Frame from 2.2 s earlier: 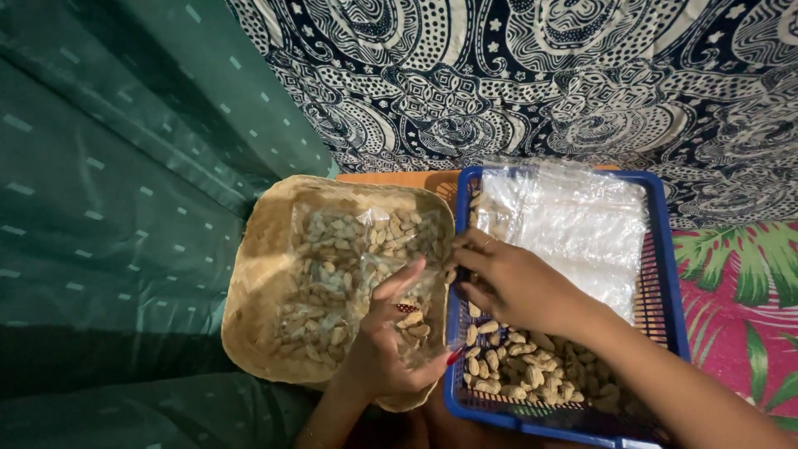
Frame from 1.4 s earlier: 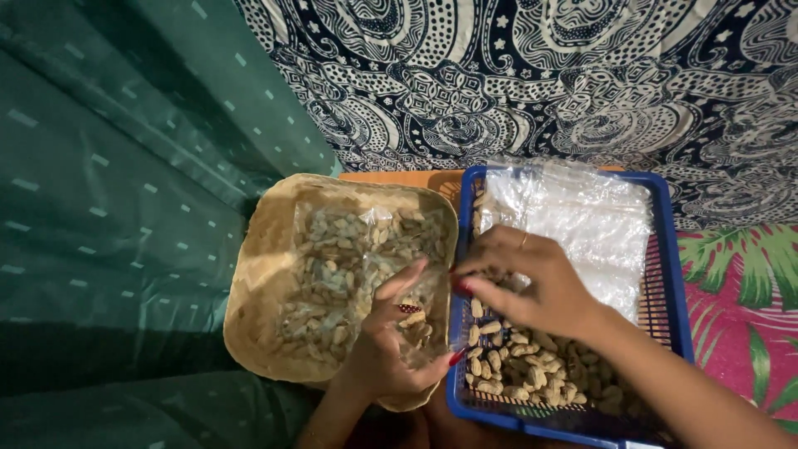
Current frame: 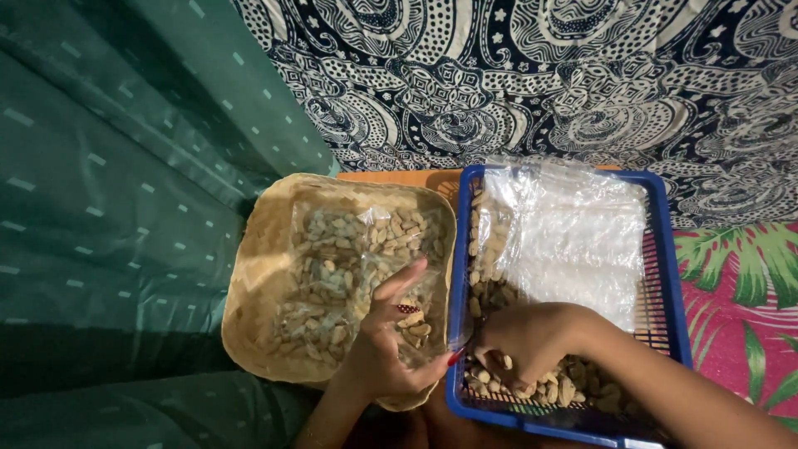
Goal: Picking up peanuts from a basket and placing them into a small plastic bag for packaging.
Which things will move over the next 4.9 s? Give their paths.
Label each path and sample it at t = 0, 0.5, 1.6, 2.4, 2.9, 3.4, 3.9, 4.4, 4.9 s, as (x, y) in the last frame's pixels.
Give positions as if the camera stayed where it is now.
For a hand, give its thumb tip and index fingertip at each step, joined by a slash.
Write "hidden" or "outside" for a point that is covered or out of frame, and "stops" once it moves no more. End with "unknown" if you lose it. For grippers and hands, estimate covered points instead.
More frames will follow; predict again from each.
small handful of peanuts: (507, 363) (510, 310) (514, 278) (505, 337) (501, 367) (506, 341) (522, 268) (521, 266) hidden
right hand: (523, 384)/(513, 377) (504, 326)/(476, 317) (471, 278)/(481, 290) (526, 401)/(482, 363) (526, 396)/(515, 383) (517, 368)/(506, 361) (479, 276)/(481, 271) (471, 280)/(464, 277) (501, 320)/(484, 314)

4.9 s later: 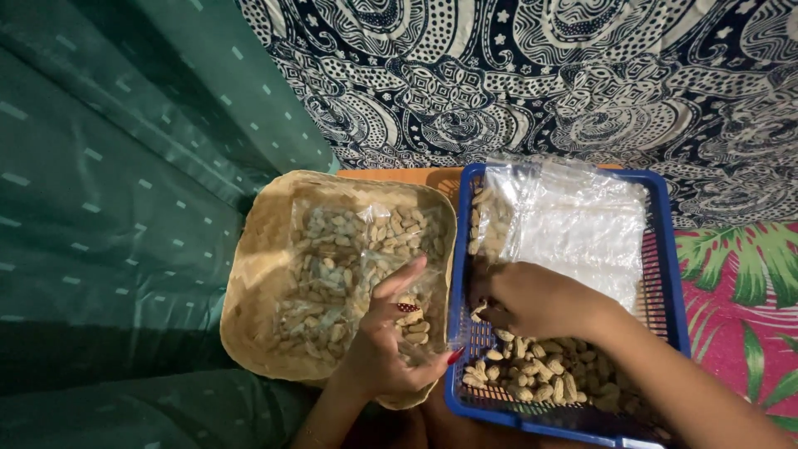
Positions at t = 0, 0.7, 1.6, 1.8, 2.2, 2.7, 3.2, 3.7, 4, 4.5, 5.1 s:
left hand: (446, 350)/(415, 301) (445, 347)/(411, 305) (446, 352)/(411, 310) (444, 352)/(415, 303) (447, 351)/(413, 307) (446, 351)/(425, 278) (444, 352)/(414, 305) (445, 354)/(413, 297) (444, 352)/(412, 293) (444, 351)/(407, 309) (444, 353)/(417, 295)
right hand: (500, 317)/(483, 311) (513, 378)/(476, 329) (514, 371)/(499, 366) (502, 341)/(490, 338) (477, 249)/(475, 238) (460, 292)/(481, 297) (494, 319)/(490, 311) (507, 367)/(522, 350) (512, 380)/(514, 353) (519, 377)/(511, 367) (489, 245)/(512, 243)

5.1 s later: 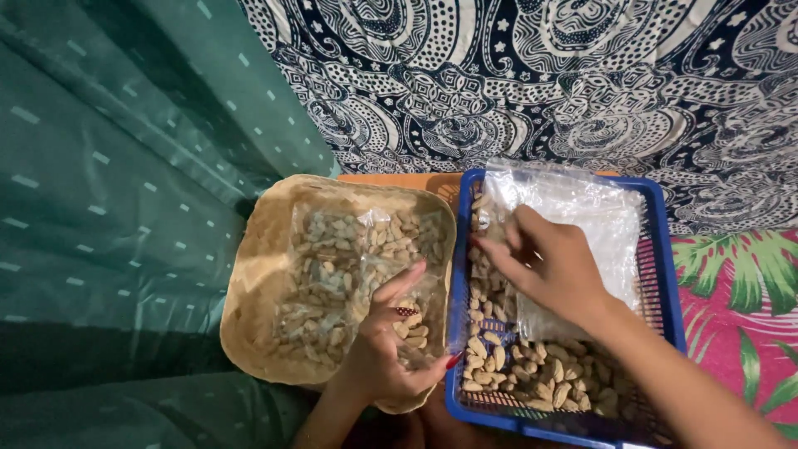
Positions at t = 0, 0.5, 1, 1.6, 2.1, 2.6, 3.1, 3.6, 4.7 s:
left hand: (443, 357)/(418, 297) (445, 357)/(409, 311) (444, 357)/(422, 294) (443, 357)/(419, 305) (444, 357)/(421, 313) (442, 357)/(420, 303) (443, 355)/(419, 309) (445, 357)/(410, 312) (442, 358)/(414, 328)
right hand: (489, 251)/(511, 248) (479, 323)/(474, 313) (502, 264)/(505, 282) (511, 391)/(476, 351) (525, 377)/(497, 379) (490, 307)/(491, 302) (483, 283)/(524, 306) (475, 284)/(488, 295) (504, 388)/(494, 370)

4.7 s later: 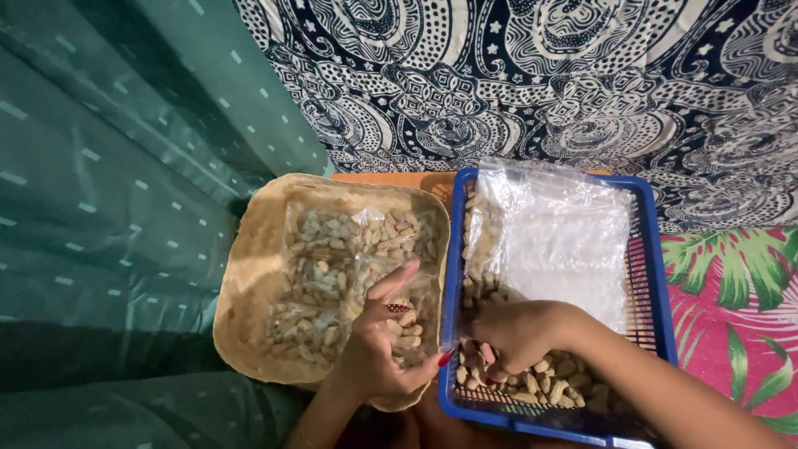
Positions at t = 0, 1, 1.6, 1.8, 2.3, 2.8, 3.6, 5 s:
small clear plastic bag of peanuts: (407, 327) (385, 305) (390, 313) (394, 316) (392, 313) (387, 277) (368, 291) (395, 292)
left hand: (435, 355)/(407, 325) (390, 314)/(363, 303) (399, 322)/(385, 301) (418, 333)/(390, 302) (410, 312)/(397, 297) (330, 287)/(319, 258) (267, 273)/(285, 269) (358, 302)/(368, 301)
right hand: (497, 383)/(488, 366) (488, 263)/(491, 265) (435, 312)/(416, 301) (433, 311)/(422, 307) (454, 296)/(414, 273) (478, 239)/(463, 236) (489, 343)/(500, 329) (474, 270)/(473, 275)

